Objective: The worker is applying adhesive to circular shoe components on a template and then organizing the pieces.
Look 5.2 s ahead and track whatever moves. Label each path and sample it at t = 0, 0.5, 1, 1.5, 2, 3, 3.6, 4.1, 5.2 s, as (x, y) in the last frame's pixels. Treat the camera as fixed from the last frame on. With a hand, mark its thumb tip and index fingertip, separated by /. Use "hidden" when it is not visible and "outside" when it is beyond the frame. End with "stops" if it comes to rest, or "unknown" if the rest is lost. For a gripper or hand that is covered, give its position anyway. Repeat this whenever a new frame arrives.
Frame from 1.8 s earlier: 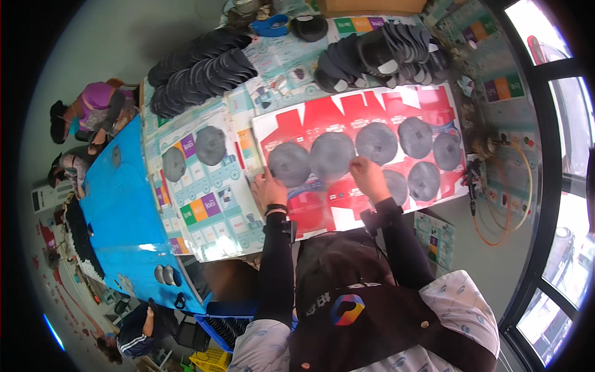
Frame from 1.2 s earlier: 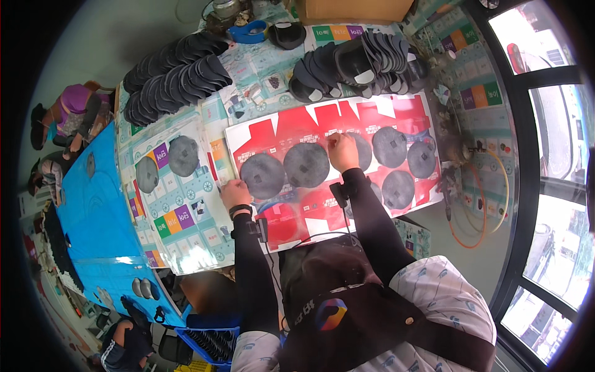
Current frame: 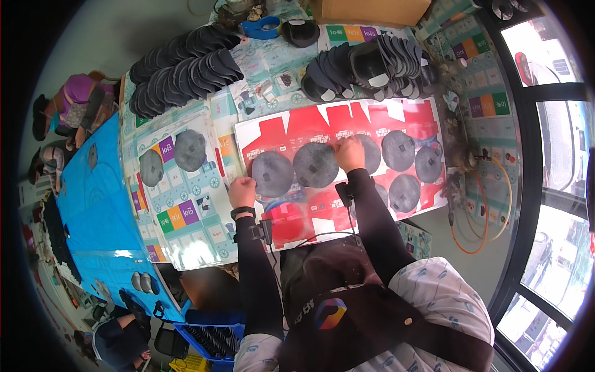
gray round fabric pad: (272, 174) (272, 174) (272, 174) (216, 181) (166, 201) (162, 198) stops
gray round fabric pad: (315, 165) (315, 165) (315, 165) (306, 177) (193, 194) (204, 189) stops
left hand: (251, 179)/(249, 181) (252, 179)/(249, 180) (252, 179)/(249, 179) (202, 198)/(199, 197) (160, 211)/(159, 210) (193, 223)/(190, 218) (342, 209)/(336, 202) (354, 222)/(343, 206) (343, 212)/(337, 213)
right hand: (336, 144)/(337, 146) (336, 147)/(338, 147) (330, 153)/(335, 149) (315, 170)/(318, 166) (213, 190)/(213, 185) (261, 213)/(260, 204) (442, 214)/(442, 211) (424, 199)/(424, 194) (412, 174)/(411, 172)

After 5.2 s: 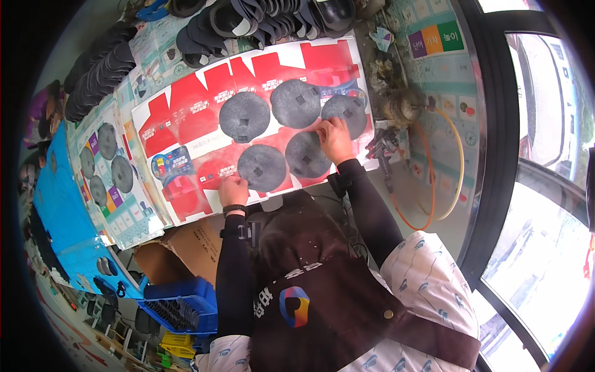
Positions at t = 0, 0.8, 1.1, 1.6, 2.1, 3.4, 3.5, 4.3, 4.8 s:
gray round fabric pad: (262, 168) (262, 168) (262, 168) (262, 168) (262, 168) (262, 168) (262, 168) (260, 167) (203, 184)
left hand: (243, 180)/(239, 181) (256, 182)/(253, 179) (251, 171)/(249, 169) (252, 168)/(248, 165) (251, 167)/(247, 165) (250, 175)/(244, 176) (249, 178)/(245, 181) (251, 181)/(246, 182) (192, 201)/(191, 200)
right hand: (321, 130)/(320, 128) (316, 127)/(320, 124) (324, 123)/(325, 117) (329, 124)/(320, 113) (327, 122)/(320, 114) (322, 129)/(317, 124) (326, 129)/(323, 123) (312, 129)/(317, 126) (321, 147)/(322, 146)

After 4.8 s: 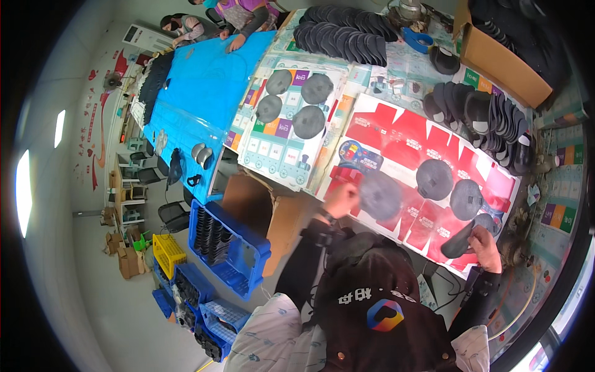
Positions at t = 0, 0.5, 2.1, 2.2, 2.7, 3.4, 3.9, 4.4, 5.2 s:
gray round fabric pad: (379, 194) (263, 149) (257, 142) stops
gray round fabric pad: (459, 241) (319, 165) (296, 157) stops
gray round fabric pad: (434, 179) (434, 179) (434, 179) (434, 179) (434, 179) (434, 179) (438, 182) (432, 184) (269, 121)
gray round fabric pad: (466, 199) (466, 199) (466, 199) (466, 199) (466, 199) (466, 199) (468, 203) (482, 199) (279, 86)
left hand: (359, 196)/(356, 194) (255, 154)/(256, 146) (333, 158)/(334, 148) (350, 162)/(353, 152) (429, 165)/(433, 155) (427, 169)/(435, 158) (433, 164)/(432, 159) (413, 176)/(413, 174) (265, 134)/(265, 124)
right hand: (469, 240)/(470, 240) (328, 170)/(331, 166) (454, 231)/(457, 227) (462, 234)/(466, 230) (460, 187)/(461, 181) (459, 184)/(458, 181) (465, 188)/(463, 183) (492, 198)/(493, 196) (310, 90)/(313, 89)

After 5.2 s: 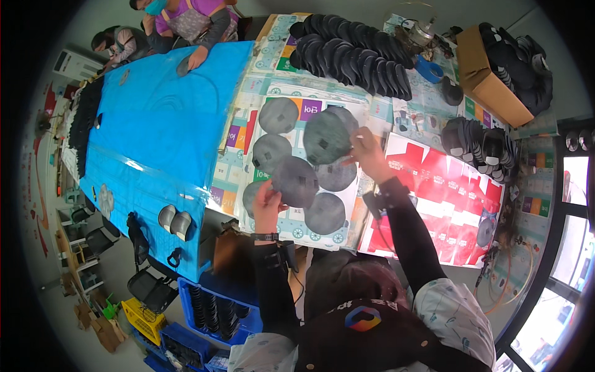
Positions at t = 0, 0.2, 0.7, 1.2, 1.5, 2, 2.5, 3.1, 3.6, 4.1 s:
gray round fabric pad: (271, 153) (271, 153) (271, 153) (271, 153) (271, 153) (271, 153) (271, 153) (258, 155) (261, 148) (263, 144)
gray round fabric pad: (337, 174) (337, 174) (337, 174) (337, 174) (337, 174) (337, 174) (337, 174) (330, 169) (335, 155) (340, 146)
gray round fabric pad: (324, 213) (324, 213) (324, 213) (324, 213) (324, 213) (324, 213) (324, 213) (320, 219) (323, 209) (328, 201)
gray round fabric pad: (295, 181) (295, 183) (295, 181) (290, 188) (290, 188) (290, 188) (290, 188) (284, 193) (287, 183) (292, 174)
gray round fabric pad: (326, 138) (300, 133) (300, 140) (295, 149) (295, 149) (295, 149) (295, 149) (285, 152) (289, 140) (297, 130)
gray round fabric pad: (278, 116) (278, 116) (278, 116) (278, 116) (278, 116) (278, 116) (278, 116) (262, 113) (265, 106) (268, 103)
gray round fabric pad: (343, 119) (343, 119) (343, 119) (343, 119) (343, 119) (343, 119) (343, 119) (330, 118) (334, 104) (339, 97)
white and teal printed poster sheet: (301, 167) (301, 167) (301, 167) (301, 167) (301, 167) (301, 167) (302, 165) (289, 171) (291, 164) (295, 161)
left hand: (280, 194)/(273, 179) (283, 194)/(275, 188) (286, 196)/(283, 194) (282, 197)/(279, 192) (277, 222)/(267, 221) (266, 238)/(266, 239) (274, 223)/(276, 227) (271, 236)/(273, 233) (273, 232)/(272, 228) unknown
right hand: (353, 138)/(353, 136) (327, 132)/(327, 130) (322, 138)/(326, 137) (344, 152)/(346, 143) (462, 190)/(459, 183) (485, 222)/(483, 225) (492, 234)/(491, 236) (484, 230)/(483, 231) (461, 219)/(460, 218) (343, 218)/(333, 203)

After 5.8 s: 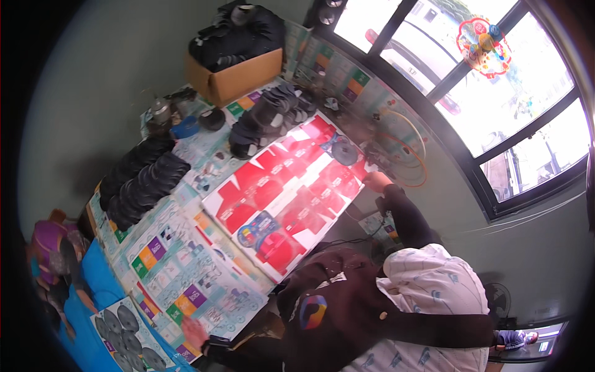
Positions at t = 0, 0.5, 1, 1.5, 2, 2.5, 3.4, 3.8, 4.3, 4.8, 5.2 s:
gray round fabric pad: (344, 152) (345, 158) (336, 169) (338, 161) (324, 153) (227, 292) outside outside outside outside outside
left hand: (181, 327)/(181, 319) (269, 320)/(266, 315) (293, 307)/(286, 300) (291, 303)/(286, 300) (299, 328)/(292, 325) (323, 370)/(317, 367) (391, 334)/(387, 332) (392, 323)/(387, 320) (385, 333)/(380, 332) stops
right hand: (363, 182)/(363, 182) (351, 147)/(349, 145) (344, 153)/(343, 150) (341, 147)/(340, 142) (326, 145)/(321, 145) (220, 292)/(209, 288) outside outside outside outside outside

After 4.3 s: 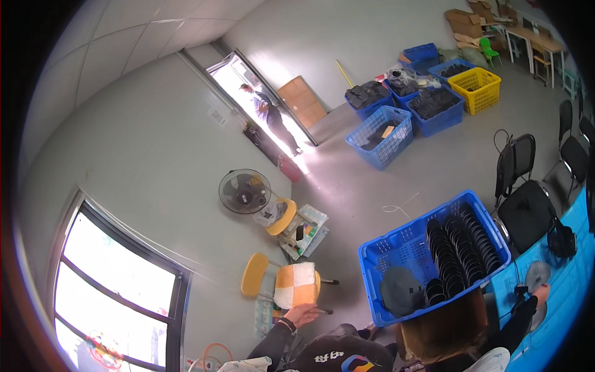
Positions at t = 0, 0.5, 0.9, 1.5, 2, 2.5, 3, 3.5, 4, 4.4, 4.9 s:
left hand: (309, 306)/(315, 307) (309, 308)/(313, 309) (311, 304)/(317, 305) (290, 293)/(294, 296) (292, 269)/(296, 272) (293, 218)/(294, 220) (294, 172)/(296, 174) (279, 150)/(282, 151) (268, 135)/(271, 135) (268, 132)/(270, 131) (271, 118)/(272, 118)
right hand: (543, 284)/(544, 283) (540, 273)/(544, 274) (522, 295)/(523, 290) (366, 333)/(368, 331) (304, 250)/(305, 251) (307, 179)/(307, 178) (307, 128)/(307, 127) (301, 102)/(301, 101) (293, 93)/(292, 93) (287, 88)/(287, 88) (277, 86)/(278, 81)

